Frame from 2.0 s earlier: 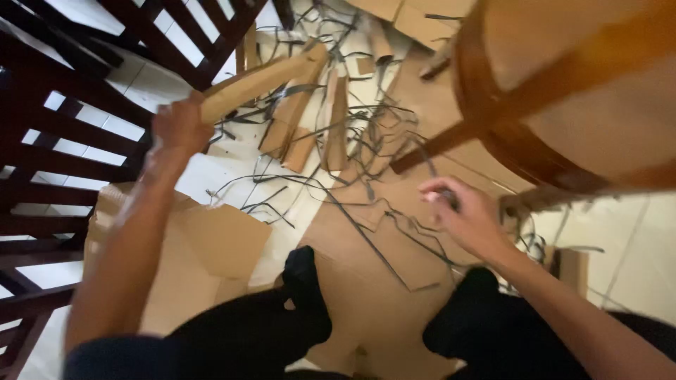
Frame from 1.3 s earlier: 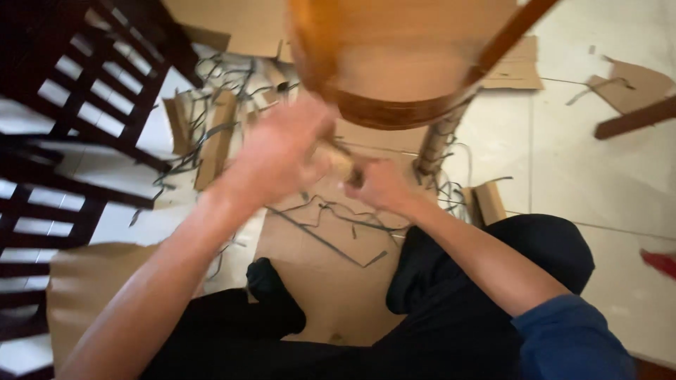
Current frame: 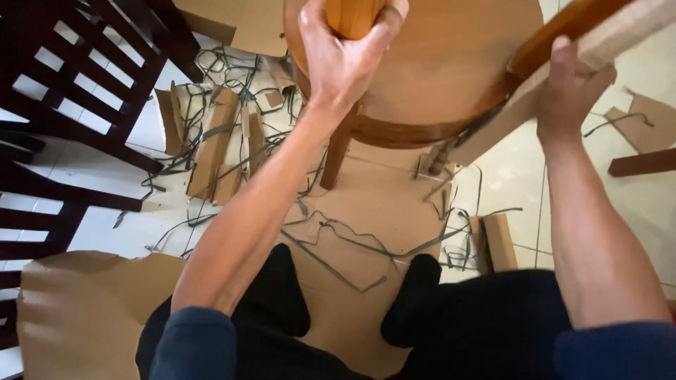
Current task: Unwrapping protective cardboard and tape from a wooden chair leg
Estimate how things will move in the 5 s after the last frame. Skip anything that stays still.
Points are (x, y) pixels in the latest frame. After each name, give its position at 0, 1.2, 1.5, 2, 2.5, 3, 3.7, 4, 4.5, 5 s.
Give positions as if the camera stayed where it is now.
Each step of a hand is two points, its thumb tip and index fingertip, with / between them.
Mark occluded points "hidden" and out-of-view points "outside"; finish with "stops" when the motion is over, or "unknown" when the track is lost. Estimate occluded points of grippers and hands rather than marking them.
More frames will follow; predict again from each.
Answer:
folded cardboard sleeve: (560, 79) (558, 109) (542, 151) (382, 220) (334, 228) (347, 194) (346, 184) (349, 179) (357, 176) (347, 183)
black plastic tie strip: (488, 114) (509, 90) (558, 202) (402, 266) (375, 261) (372, 247) (355, 242) (361, 240) (366, 230) (361, 231)
left hand: (393, 7)/(386, 12) (459, 33)/(436, 29) (449, 43)/(425, 28) (372, 179)/(354, 161) (363, 221)/(346, 188) (350, 190)/(326, 158) (349, 190)/(326, 156) (351, 192)/(328, 158) (368, 188)/(341, 156) (354, 186)/(335, 161)
right hand: (562, 49)/(579, 32) (596, 59)/(617, 45) (522, 145)/(536, 116) (364, 240)/(397, 226) (333, 232)/(347, 228) (350, 188)/(369, 176) (356, 193)/(357, 171) (362, 189)/(360, 169) (368, 190)/(357, 168) (351, 196)/(351, 173)

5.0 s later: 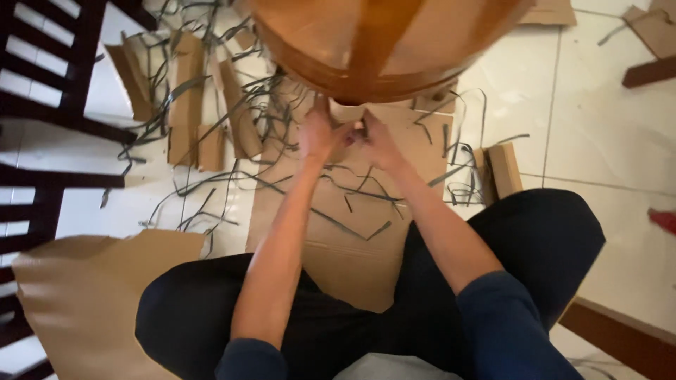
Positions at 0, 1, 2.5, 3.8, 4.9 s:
folded cardboard sleeve: (344, 125) (331, 127) (346, 138) (349, 131) (352, 125)
black plastic tie strip: (364, 174) (388, 111) (355, 175) (345, 172) (352, 180)
left hand: (353, 126)/(329, 102) (354, 113)/(321, 88) (372, 132)/(354, 103) (366, 130)/(342, 112) (373, 125)/(358, 101)
right hand: (351, 138)/(348, 113) (448, 110)/(436, 99) (335, 143)/(348, 128) (327, 158)/(340, 147) (326, 157)/(337, 134)

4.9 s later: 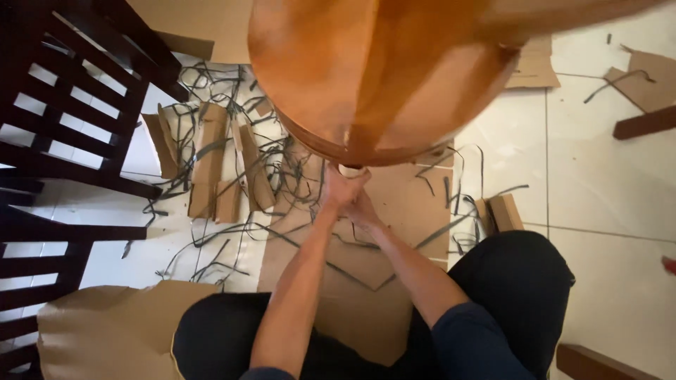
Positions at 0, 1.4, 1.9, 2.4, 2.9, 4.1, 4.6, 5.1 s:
folded cardboard sleeve: (352, 175) (337, 187) (340, 190) (341, 210) (341, 199) (333, 199) stops
black plastic tie strip: (354, 227) (366, 222) (362, 221) (366, 228) (322, 195) (335, 185) stops
left hand: (370, 176)/(356, 155) (357, 182)/(348, 162) (350, 190)/(331, 160) (314, 179)/(323, 173) (334, 184)/(326, 185) (347, 216)/(356, 216) (327, 204)/(328, 224) (296, 186)/(292, 200)
right hand: (327, 206)/(339, 183) (347, 189)/(347, 169) (324, 195)/(342, 165) (330, 187)/(339, 159) (333, 177)/(356, 163) (336, 191)/(334, 188) (348, 192)/(344, 195) (370, 184)/(369, 189)

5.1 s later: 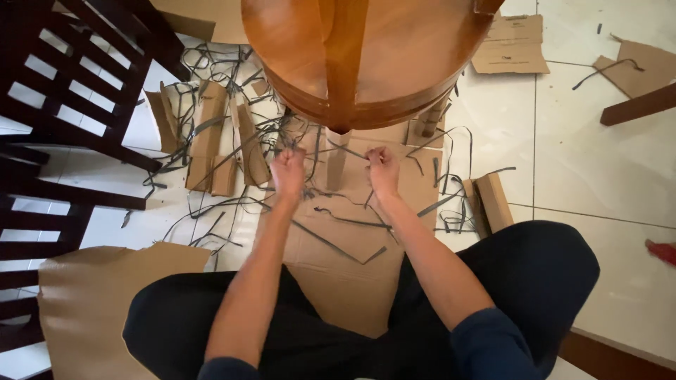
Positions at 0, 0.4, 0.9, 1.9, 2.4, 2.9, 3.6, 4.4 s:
black plastic tie strip: (340, 148) (342, 155) (316, 178) (287, 184) hidden hidden hidden hidden
black plastic tie strip: hidden hidden hidden (231, 144) (281, 147) (342, 147) (338, 154) (328, 164)
left hand: (301, 153)/(297, 165) (317, 159)/(319, 160) (307, 194)/(312, 196) (211, 171)/(197, 149) (274, 124)/(277, 126) (313, 146)/(316, 150) (323, 134)/(328, 136) (311, 158)/(310, 162)
right hand: (370, 150)/(369, 154) (373, 146)/(370, 154) (309, 187)/(312, 194) (262, 137)/(253, 133) (298, 158)/(291, 156) (379, 146)/(374, 137) (378, 124)/(378, 115) (334, 184)/(338, 171)

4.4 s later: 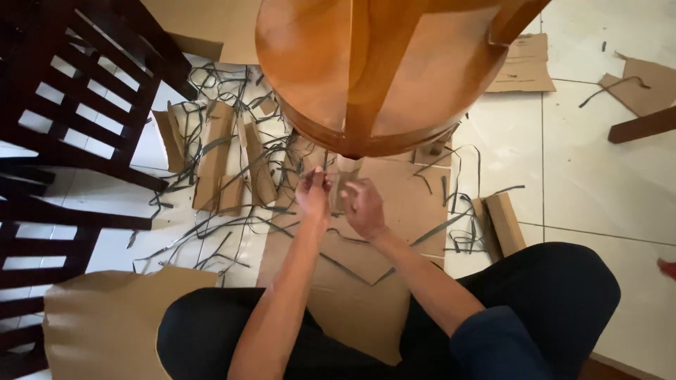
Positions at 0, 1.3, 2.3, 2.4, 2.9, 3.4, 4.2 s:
black plastic tie strip: (336, 174) (343, 178) (346, 171) (346, 170) (344, 169) (349, 164) (351, 168)
left hand: (318, 167)/(318, 172) (346, 188)/(347, 186) (348, 169)/(348, 183) (346, 172)/(347, 183) (324, 170)/(340, 185) (311, 157)/(316, 166) (344, 170)/(342, 166)
right hand: (341, 193)/(346, 181) (343, 181)/(335, 171) (354, 183)/(349, 183) (353, 182)/(346, 183) (353, 179)/(347, 178) (381, 153)/(371, 158) (381, 154)/(370, 160)

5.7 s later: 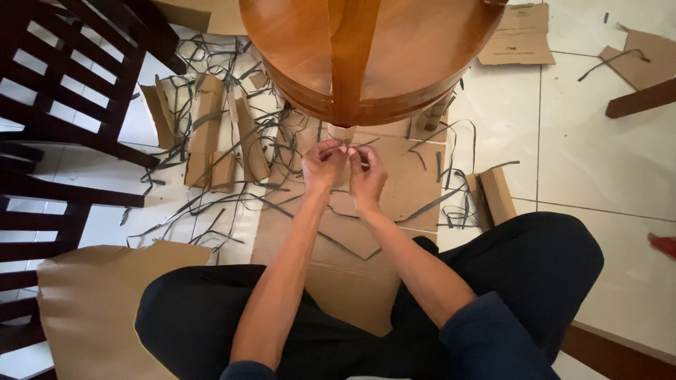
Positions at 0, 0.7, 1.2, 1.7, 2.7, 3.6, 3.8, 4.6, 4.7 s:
left hand: (342, 150)/(337, 144) (342, 150)/(340, 144) (332, 151)/(336, 143) (342, 150)/(338, 146) (328, 145)/(327, 143) (339, 171)/(332, 147) (323, 185)/(315, 168) (299, 192)/(302, 185) (301, 195)/(302, 187)
right hand: (351, 148)/(350, 149) (346, 146)/(345, 143) (343, 156)/(340, 146) (346, 150)/(343, 146) (365, 144)/(364, 143) (353, 166)/(365, 143) (354, 173)/(365, 160) (307, 186)/(302, 191) (308, 182)/(304, 185)

